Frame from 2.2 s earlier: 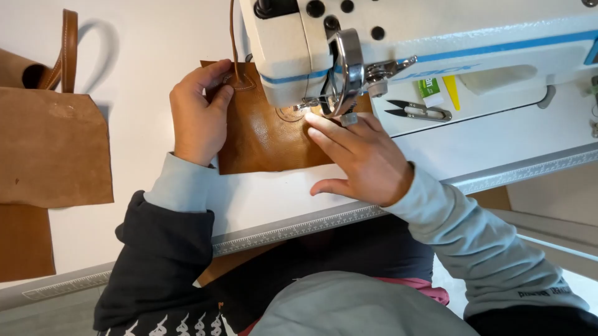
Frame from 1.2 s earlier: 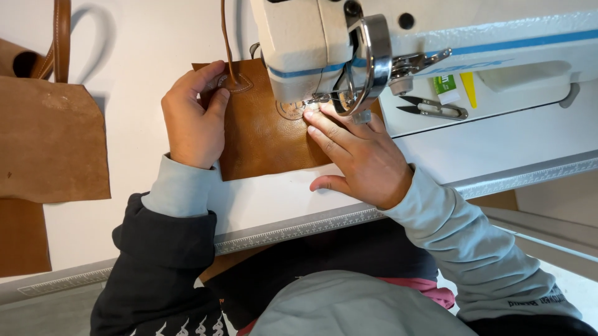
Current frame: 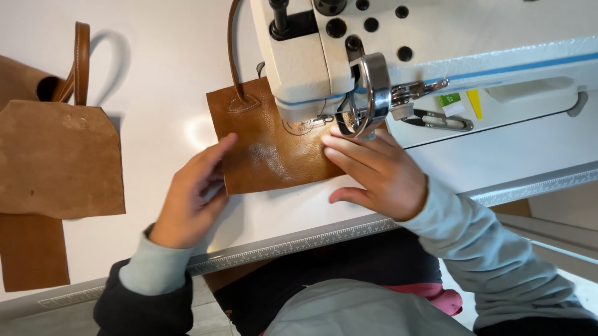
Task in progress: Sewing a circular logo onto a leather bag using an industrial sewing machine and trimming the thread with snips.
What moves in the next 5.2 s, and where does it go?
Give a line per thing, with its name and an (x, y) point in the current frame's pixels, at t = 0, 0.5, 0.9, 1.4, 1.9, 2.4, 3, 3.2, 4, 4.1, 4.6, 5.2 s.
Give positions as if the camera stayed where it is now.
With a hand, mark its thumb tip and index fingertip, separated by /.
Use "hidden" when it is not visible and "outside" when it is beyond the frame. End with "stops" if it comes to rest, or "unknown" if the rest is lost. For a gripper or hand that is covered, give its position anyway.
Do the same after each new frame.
left hand: (216, 195)/(234, 139) (267, 171)/(293, 150) (279, 174)/(294, 140) (288, 173)/(297, 142) (292, 177)/(298, 140) (278, 171)/(295, 159) (282, 158)/(283, 162) (280, 169)/(286, 154) (299, 154)/(307, 145) (299, 155)/(308, 146) (302, 159)/(311, 148) (307, 162)/(314, 148)
right hand: (326, 201)/(328, 152) (399, 208)/(409, 176) (393, 160)/(397, 137) (393, 159)/(396, 133) (409, 171)/(415, 124) (411, 178)/(427, 124) (341, 152)/(336, 145) (345, 150)/(339, 145) (354, 147)/(351, 152) (354, 146)/(352, 151) (351, 143)/(351, 147) (355, 135)/(367, 149)

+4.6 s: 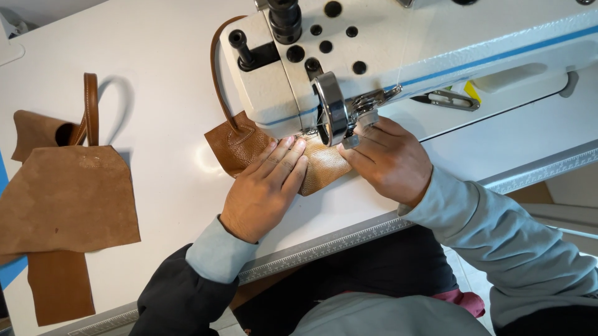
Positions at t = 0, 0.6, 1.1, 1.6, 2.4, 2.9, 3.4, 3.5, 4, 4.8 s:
left hand: (298, 168)/(305, 157) (303, 170)/(308, 156) (307, 170)/(309, 154) (311, 172)/(311, 154) (303, 180)/(310, 163) (311, 180)/(316, 163) (279, 187)/(293, 156) (279, 180)/(291, 157) (281, 185)/(290, 159) (287, 189)/(296, 160)
right hand: (344, 148)/(345, 151) (348, 139)/(361, 152) (361, 126)/(370, 145) (362, 133)/(359, 142) (338, 149)/(312, 144) (349, 142)/(319, 140) (343, 152)/(316, 145) (329, 166)/(308, 159) (330, 165)/(309, 158) (336, 162)/(318, 155)

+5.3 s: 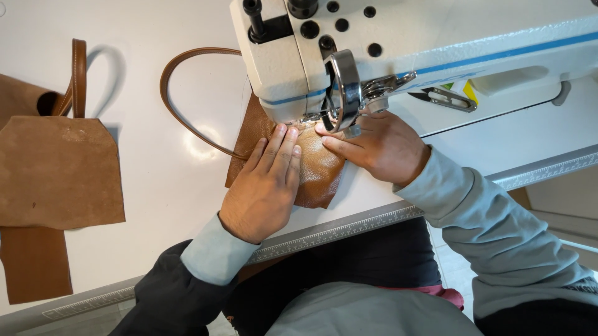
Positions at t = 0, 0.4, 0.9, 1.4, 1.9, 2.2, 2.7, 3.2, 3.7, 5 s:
left hand: (290, 178)/(298, 147) (295, 179)/(298, 148) (304, 176)/(303, 144) (307, 174)/(304, 147) (307, 173)/(304, 143) (309, 173)/(304, 143) (316, 170)/(307, 141) (318, 174)/(309, 145) (324, 165)/(310, 138) (313, 174)/(305, 142)
right hand: (343, 140)/(322, 136) (342, 137)/(326, 134) (343, 128)/(338, 134) (343, 146)/(312, 152) (319, 159)/(306, 137) (318, 159)/(303, 136) (321, 156)/(308, 136) (346, 132)/(354, 136) (353, 131)/(356, 125) (362, 124)/(360, 115)

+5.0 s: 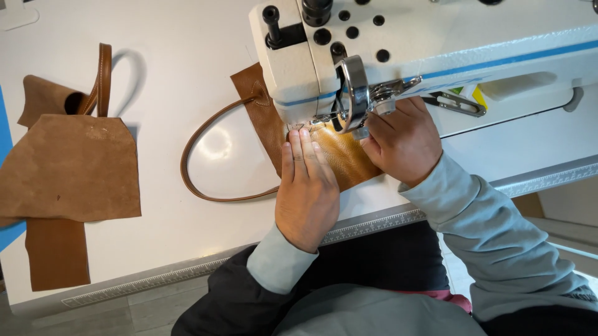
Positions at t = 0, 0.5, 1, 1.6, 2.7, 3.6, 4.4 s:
left hand: (321, 175)/(314, 144) (327, 173)/(314, 142) (300, 196)/(304, 168) (296, 189)/(291, 174) (295, 144)/(290, 144) (302, 156)/(293, 156) (296, 155)/(295, 154)
right hand: (371, 128)/(369, 119) (369, 124)/(367, 118) (352, 142)/(369, 121) (363, 125)/(374, 130) (371, 101)/(369, 69) (378, 93)/(361, 88) (367, 73)/(368, 63)

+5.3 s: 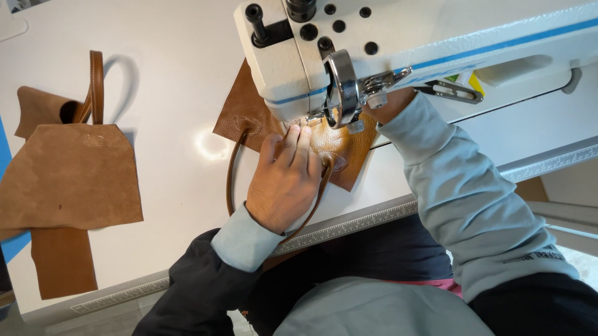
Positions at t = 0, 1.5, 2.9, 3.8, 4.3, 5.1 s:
left hand: (312, 157)/(308, 156) (299, 154)/(302, 143) (301, 154)/(304, 145) (309, 158)/(311, 146) (310, 153)/(311, 142) (318, 157)/(314, 142)
right hand: (385, 100)/(386, 99) (370, 132)/(367, 133) (325, 195)/(318, 138) (329, 194)/(315, 137) (329, 188)/(319, 135) (334, 190)/(316, 135)

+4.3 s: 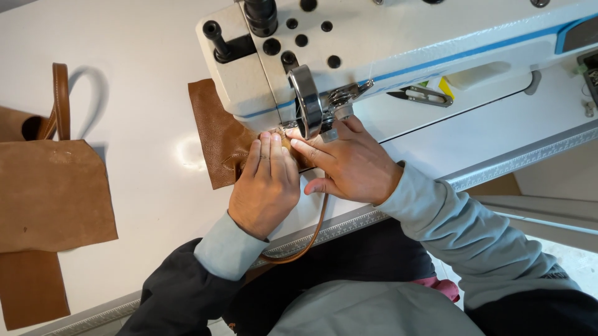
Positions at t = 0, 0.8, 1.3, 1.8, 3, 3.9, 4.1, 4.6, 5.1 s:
brown leather bag panel with handle: (277, 128) (276, 128) (275, 129) (276, 129) (265, 135) stops
left hand: (284, 159)/(284, 147) (292, 163)/(287, 147) (297, 159)/(289, 143) (232, 179)/(226, 166) (225, 172)/(240, 164) (248, 175)/(267, 152) (248, 177)/(267, 152) (252, 180)/(266, 152) (260, 184)/(271, 155)
right hand: (304, 193)/(292, 140) (309, 195)/(290, 140) (320, 173)/(328, 138) (339, 114)/(354, 118) (351, 112)/(356, 106) (301, 202)/(281, 147) (303, 201)/(284, 147) (306, 201)/(285, 148) (308, 191)/(288, 144)

